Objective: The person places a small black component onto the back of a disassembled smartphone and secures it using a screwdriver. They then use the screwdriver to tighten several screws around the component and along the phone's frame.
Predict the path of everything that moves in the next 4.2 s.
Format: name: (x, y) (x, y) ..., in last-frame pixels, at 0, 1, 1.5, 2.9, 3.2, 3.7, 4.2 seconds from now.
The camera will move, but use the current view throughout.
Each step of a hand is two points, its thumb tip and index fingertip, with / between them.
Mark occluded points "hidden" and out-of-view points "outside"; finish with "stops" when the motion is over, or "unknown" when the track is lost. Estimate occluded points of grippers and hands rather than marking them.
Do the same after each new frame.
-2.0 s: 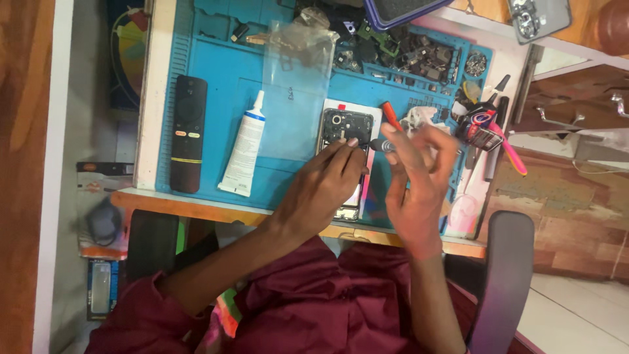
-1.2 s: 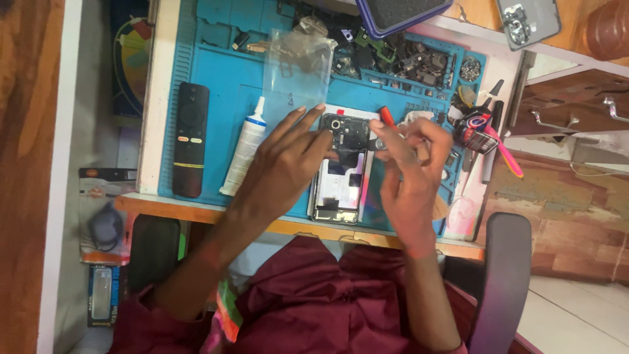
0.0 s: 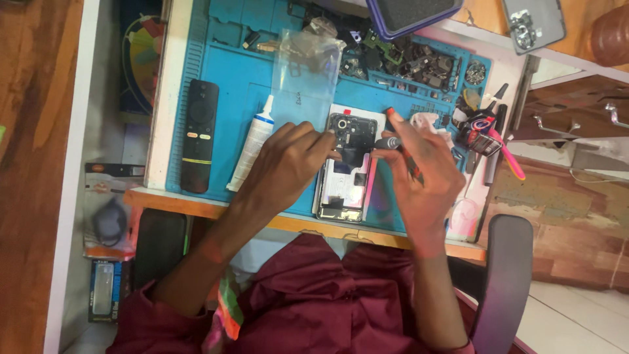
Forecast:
silver precision screwdriver: (386, 144) (393, 142) (392, 142) (400, 133) (411, 129) (397, 126) (394, 127)
left hand: (334, 155)/(325, 149) (326, 156)/(329, 144) (316, 157)/(328, 144) (351, 159)/(347, 150) (332, 146)/(334, 140) (310, 144)/(318, 139) (312, 146)/(320, 140)
right hand: (389, 148)/(395, 118) (350, 144)/(362, 109) (351, 144)/(366, 118) (389, 137)/(445, 94) (403, 133)/(450, 95) (385, 125)/(426, 96) (380, 127)/(425, 97)

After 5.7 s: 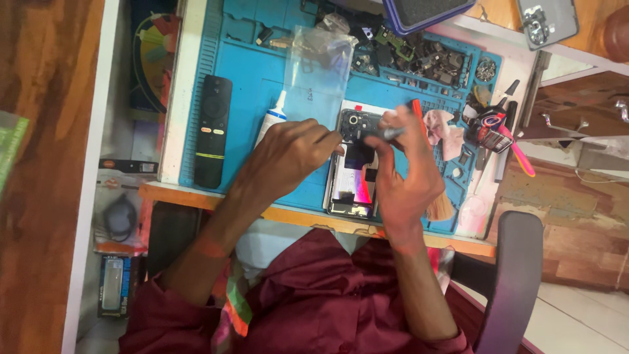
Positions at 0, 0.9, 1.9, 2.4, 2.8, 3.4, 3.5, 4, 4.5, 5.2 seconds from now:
silver precision screwdriver: (388, 134) (395, 124) (397, 150) (403, 156) (405, 154) (357, 181) (360, 180) (362, 184) (436, 160) (428, 167)
left hand: (331, 149)/(333, 139) (332, 144)/(341, 137) (345, 152)/(339, 150) (345, 149)/(333, 147) (348, 153)/(337, 152) (350, 155)/(342, 151) (351, 159)/(346, 151) (356, 162)/(349, 152) (366, 171)/(366, 166) (368, 170)/(370, 164)
right hand: (383, 134)/(403, 108) (396, 146)/(401, 119) (394, 155)/(410, 124) (406, 159)/(411, 136) (397, 156)/(427, 129) (354, 195)/(358, 149) (356, 195)/(359, 149) (360, 197)/(369, 146) (426, 171)/(485, 134) (410, 173)/(477, 143)

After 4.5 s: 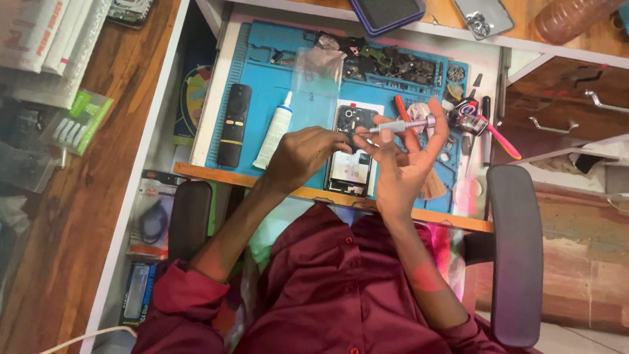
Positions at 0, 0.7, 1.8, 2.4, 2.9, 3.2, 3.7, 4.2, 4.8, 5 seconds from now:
silver precision screwdriver: (395, 127) (389, 133) (391, 134) (394, 132) (383, 98) (377, 101) (375, 101) stops
left hand: (343, 147)/(342, 142) (344, 145)/(344, 138) (341, 145)/(345, 138) (340, 142)/(344, 136) (319, 127)/(316, 124) (317, 128)/(317, 130) stops
right hand: (385, 132)/(431, 104) (375, 137)/(423, 108) (378, 137)/(427, 107) (383, 136)/(431, 105) (369, 108)/(405, 71) (363, 107)/(394, 76) (361, 109)/(392, 75) (360, 111)/(391, 74) (360, 108)/(394, 70) (357, 107)/(390, 66)

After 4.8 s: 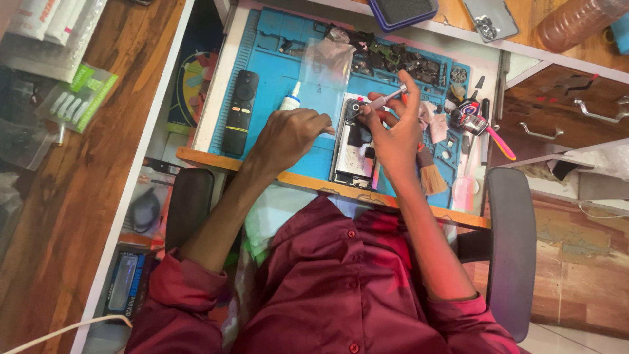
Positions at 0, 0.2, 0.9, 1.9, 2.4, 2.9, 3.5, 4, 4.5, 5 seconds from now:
silver precision screwdriver: (380, 101) (379, 100) (356, 103) (358, 99) (358, 102) (358, 100) (393, 99) (380, 110) (400, 90) (389, 75)
left hand: (324, 127)/(322, 128) (325, 128)/(321, 129) (325, 128)/(320, 128) (322, 126)/(321, 128) (322, 126)/(321, 128) (322, 126)/(321, 128) (329, 118)/(335, 116) (332, 116)/(336, 118) (324, 114)/(331, 113) (332, 140)/(332, 138)
right hand: (366, 109)/(402, 73) (363, 108)/(399, 69) (369, 115)/(352, 79) (363, 112)/(354, 73) (360, 110)/(353, 72) (361, 110)/(356, 71) (387, 100)/(426, 67) (379, 114)/(425, 76) (396, 93)/(440, 59) (373, 72)/(408, 44)

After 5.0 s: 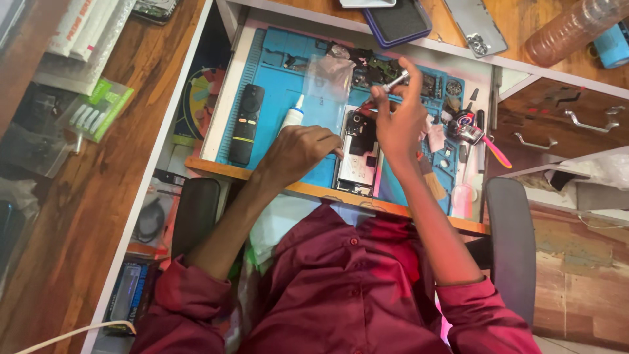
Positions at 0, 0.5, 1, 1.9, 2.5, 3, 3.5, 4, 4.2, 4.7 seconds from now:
silver precision screwdriver: (387, 88) (381, 88) (369, 91) (351, 93) (352, 91) (380, 88) (384, 125) stops
left hand: (335, 150)/(334, 148) (334, 149)/(332, 150) (333, 150)/(333, 149) (339, 160)/(334, 157) (335, 161)/(332, 162) (338, 150)/(339, 147) (335, 132)/(340, 126) (338, 136)/(341, 133) stops
right hand: (372, 86)/(404, 60) (366, 88)/(395, 59) (357, 94)/(378, 60) (363, 104)/(345, 71) (348, 103)/(349, 71) (362, 95)/(396, 60) (370, 127)/(421, 95) (370, 129)/(420, 97) (369, 129)/(420, 96) (379, 126)/(423, 96)

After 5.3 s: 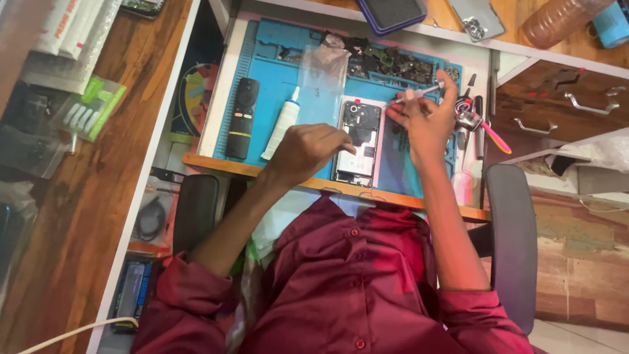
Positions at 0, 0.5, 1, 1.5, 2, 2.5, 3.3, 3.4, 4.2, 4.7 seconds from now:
silver precision screwdriver: (415, 94) (413, 92) (412, 92) (412, 93) (412, 93) (398, 91) (387, 90) (387, 93) (394, 95) (397, 91)
left hand: (347, 146)/(345, 146) (348, 155)/(343, 154) (347, 156)/(340, 155) (345, 156)/(339, 154) (345, 155)/(340, 154) (344, 155)/(341, 155) (346, 154)/(339, 151) (345, 154)/(338, 151) (340, 124)/(325, 121) (341, 128)/(328, 126)
right hand: (407, 95)/(435, 75) (402, 92)/(432, 69) (401, 94)/(431, 69) (403, 95)/(433, 71) (402, 94)/(434, 67) (389, 91)/(409, 59) (385, 86)/(389, 58) (382, 87)/(390, 60) (394, 94)/(394, 62) (390, 92)/(398, 62)

